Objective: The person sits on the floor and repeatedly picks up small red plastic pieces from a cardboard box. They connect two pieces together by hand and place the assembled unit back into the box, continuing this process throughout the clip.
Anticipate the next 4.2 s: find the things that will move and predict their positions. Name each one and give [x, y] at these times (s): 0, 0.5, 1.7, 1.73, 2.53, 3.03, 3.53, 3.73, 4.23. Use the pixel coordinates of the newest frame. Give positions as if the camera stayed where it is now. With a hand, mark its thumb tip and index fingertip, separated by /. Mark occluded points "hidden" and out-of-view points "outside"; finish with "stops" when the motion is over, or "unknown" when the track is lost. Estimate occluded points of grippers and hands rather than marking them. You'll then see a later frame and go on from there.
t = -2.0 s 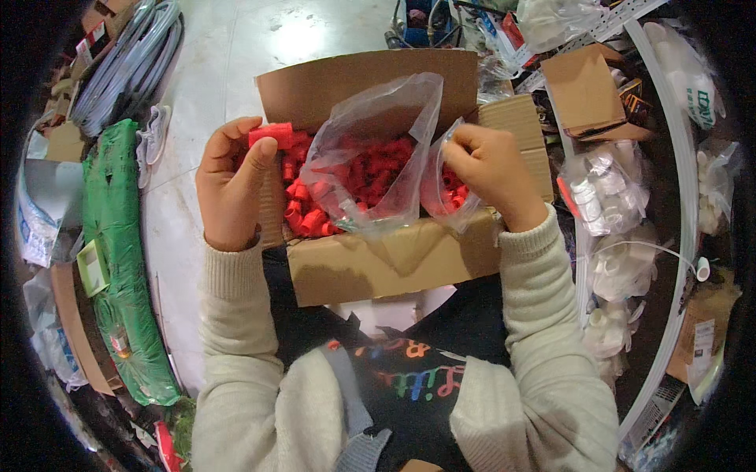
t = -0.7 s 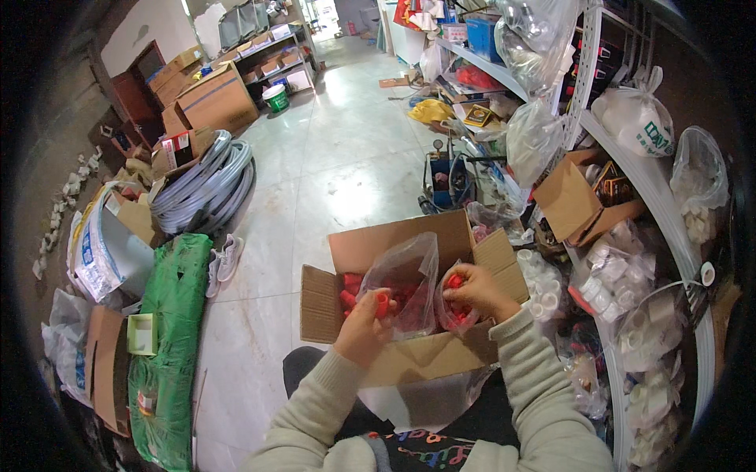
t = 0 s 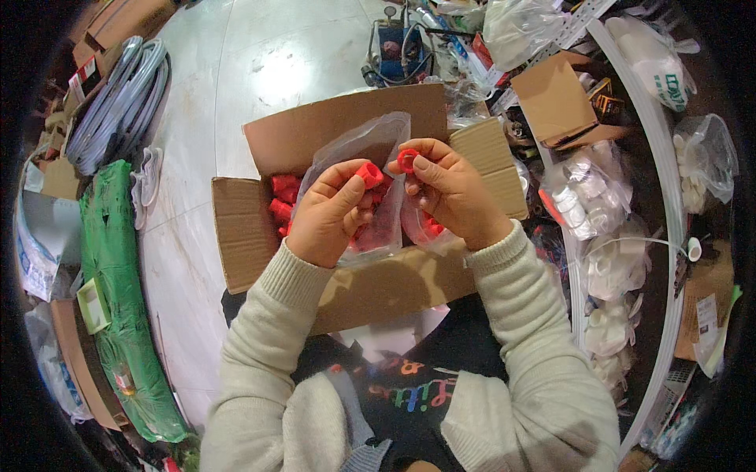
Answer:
red plastic threaded cap: [408, 160] [382, 180] [383, 184] [382, 185] [381, 186] [379, 185] [382, 181] [378, 184] [377, 186]
left hand: [355, 176]/[365, 165] [357, 177]/[375, 171] [359, 180]/[377, 180] [361, 180]/[377, 179] [350, 172]/[373, 194] [355, 176]/[371, 185] [356, 180]/[370, 173] stops
right hand: [420, 157]/[404, 148] [393, 175]/[384, 164] [386, 199]/[381, 168] [386, 199]/[381, 167] [397, 192]/[378, 176] [385, 197]/[382, 180] [395, 202]/[388, 161] [400, 200]/[392, 164] [397, 196]/[388, 155]

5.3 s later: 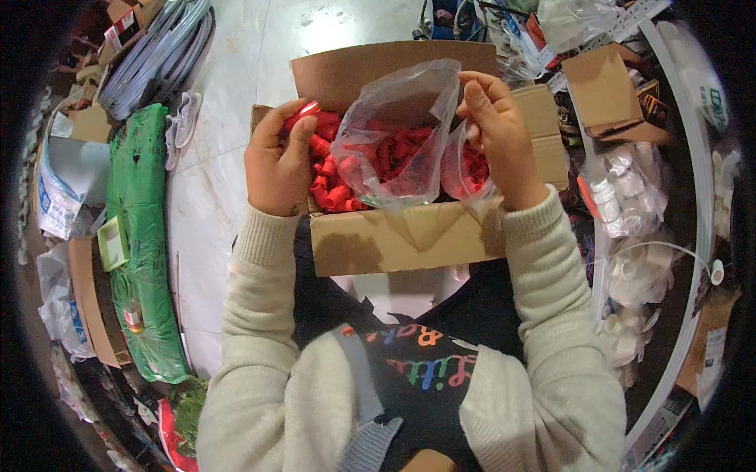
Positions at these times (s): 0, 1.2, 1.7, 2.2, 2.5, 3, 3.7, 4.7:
red plastic pipe fitting: hidden hidden hidden [390, 112] [401, 117] [411, 121] [406, 123] [405, 124]
red plastic threaded cap: hidden [485, 109] [486, 110] [463, 105] [432, 113] [424, 116] stops
left hand: [315, 123]/[310, 110] [437, 158]/[432, 155] [420, 149]/[414, 145] [379, 104]/[396, 103] [382, 107]/[408, 115] [393, 111]/[411, 122] [408, 130]/[413, 108] [405, 134]/[411, 108]
right hand: [464, 91]/[458, 85] [483, 114]/[475, 93] [481, 110]/[473, 94] [479, 100]/[462, 83] [435, 127]/[434, 98] [430, 133]/[424, 104] [430, 129]/[432, 109] [449, 134]/[440, 107]

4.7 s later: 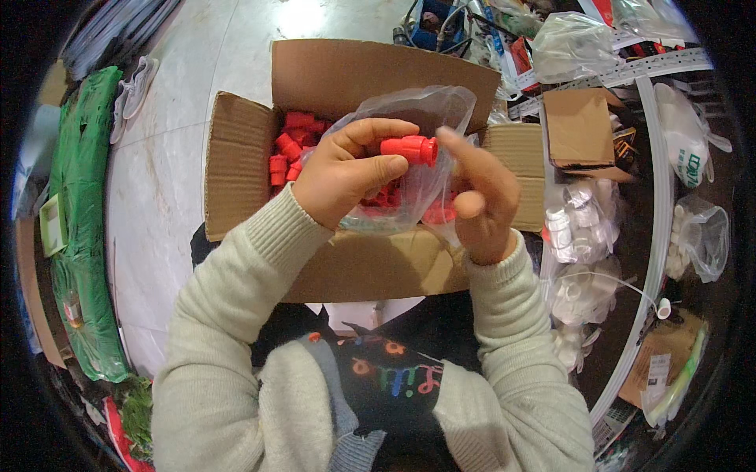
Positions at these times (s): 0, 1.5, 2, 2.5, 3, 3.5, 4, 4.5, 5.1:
red plastic pipe fitting: [402, 150] [301, 104] hidden hidden hidden hidden hidden hidden hidden
red plastic threaded cap: [429, 151] [322, 98] hidden hidden hidden hidden hidden hidden hidden
red plastic pipe fitting: hidden hidden [266, 185] [341, 212] [381, 170] [407, 148] [407, 150] [406, 152] [414, 157]
red plastic threaded cap: hidden hidden hidden hidden hidden [467, 156] [438, 152] [440, 157] [442, 163]
left hand: [402, 163]/[411, 132] [312, 123]/[312, 92] [264, 138]/[274, 123] [341, 205]/[347, 171] [386, 173]/[391, 134] [411, 158]/[413, 124] [414, 158]/[414, 139] [415, 154]/[414, 141] [422, 167]/[421, 142]
right hand: [464, 183]/[444, 138] [474, 148]/[469, 155] [427, 199]/[425, 180] [410, 176]/[408, 172] [467, 164]/[455, 148] [468, 165]/[468, 134] [444, 169]/[444, 133] [446, 170]/[448, 151] [445, 170]/[446, 150]

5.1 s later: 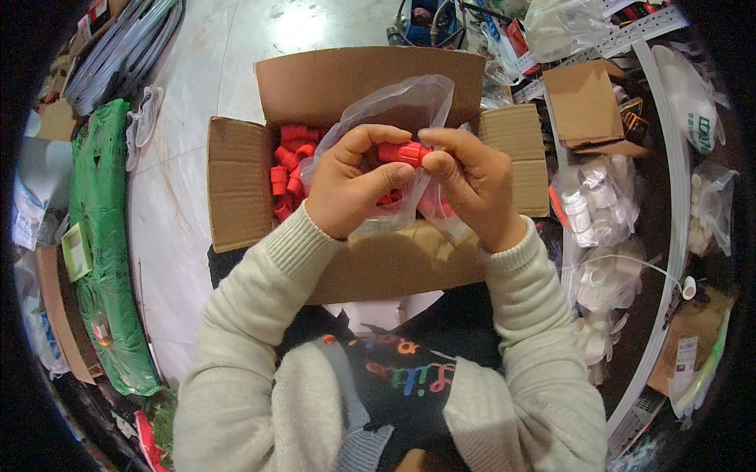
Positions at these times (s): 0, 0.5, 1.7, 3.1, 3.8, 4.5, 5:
red plastic pipe fitting: hidden hidden hidden hidden hidden [359, 134] [387, 151]
red plastic threaded cap: hidden hidden hidden hidden hidden [454, 139] [404, 151]
left hand: [406, 163]/[405, 138] [395, 157]/[394, 133] [398, 166]/[400, 144] [395, 172]/[396, 144] [375, 180]/[374, 175] [330, 108]/[368, 125] [372, 127]/[390, 146]
right hand: [427, 163]/[429, 143] [442, 166]/[430, 131] [407, 186]/[413, 140] [421, 187]/[416, 183] [417, 183]/[416, 182] [465, 141]/[450, 132] [409, 158]/[403, 135]

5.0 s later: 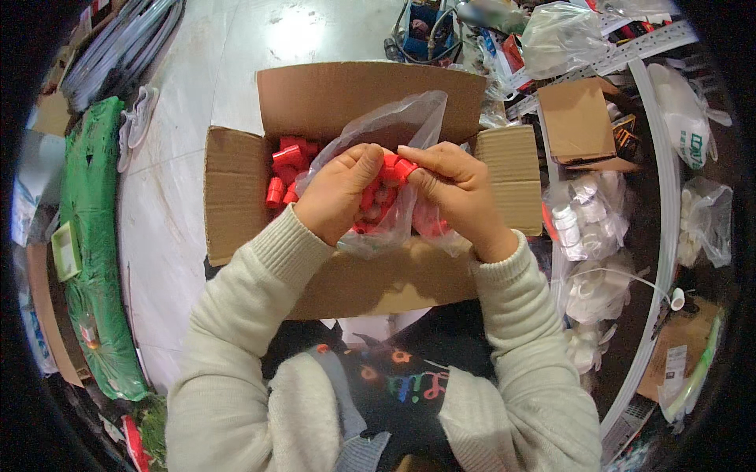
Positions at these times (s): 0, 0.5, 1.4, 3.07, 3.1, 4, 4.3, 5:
red plastic pipe fitting: [387, 169] [390, 170] [401, 165] [372, 176] [370, 178] [366, 215] [366, 221] [355, 213]
red plastic threaded cap: [405, 170] [404, 173] [413, 168] [387, 177] [384, 179] [380, 219] [378, 224] [367, 216]
left hand: [374, 144]/[391, 164] [377, 145]/[398, 166] [386, 152]/[397, 156] [360, 177]/[361, 163] [358, 179]/[358, 166] [348, 221]/[353, 202] [350, 230]/[352, 206] [338, 219]/[341, 196]
right hand: [411, 178]/[405, 154] [406, 193]/[403, 152] [421, 181]/[419, 164] [413, 216]/[412, 181] [412, 226]/[407, 183] [413, 263]/[411, 185] [428, 278]/[410, 189] [398, 258]/[394, 198]

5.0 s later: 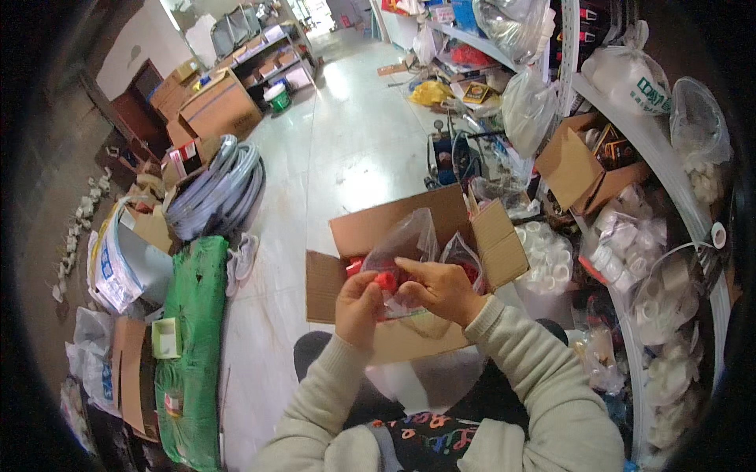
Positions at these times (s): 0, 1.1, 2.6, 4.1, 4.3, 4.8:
red plastic pipe fitting: hidden [330, 307] [417, 255] [398, 256] [358, 246] hidden
red plastic threaded cap: hidden [425, 261] [420, 251] [407, 252] [369, 241] hidden
left hand: [371, 283]/[374, 274] [330, 285]/[330, 276] [410, 256]/[417, 256] [398, 259]/[400, 245] [361, 253]/[359, 238] [354, 287]/[353, 280]
right hand: [399, 294]/[397, 267] [426, 267]/[414, 252] [425, 259]/[417, 245] [410, 263]/[414, 245] [404, 275]/[410, 255] [418, 297]/[419, 296]

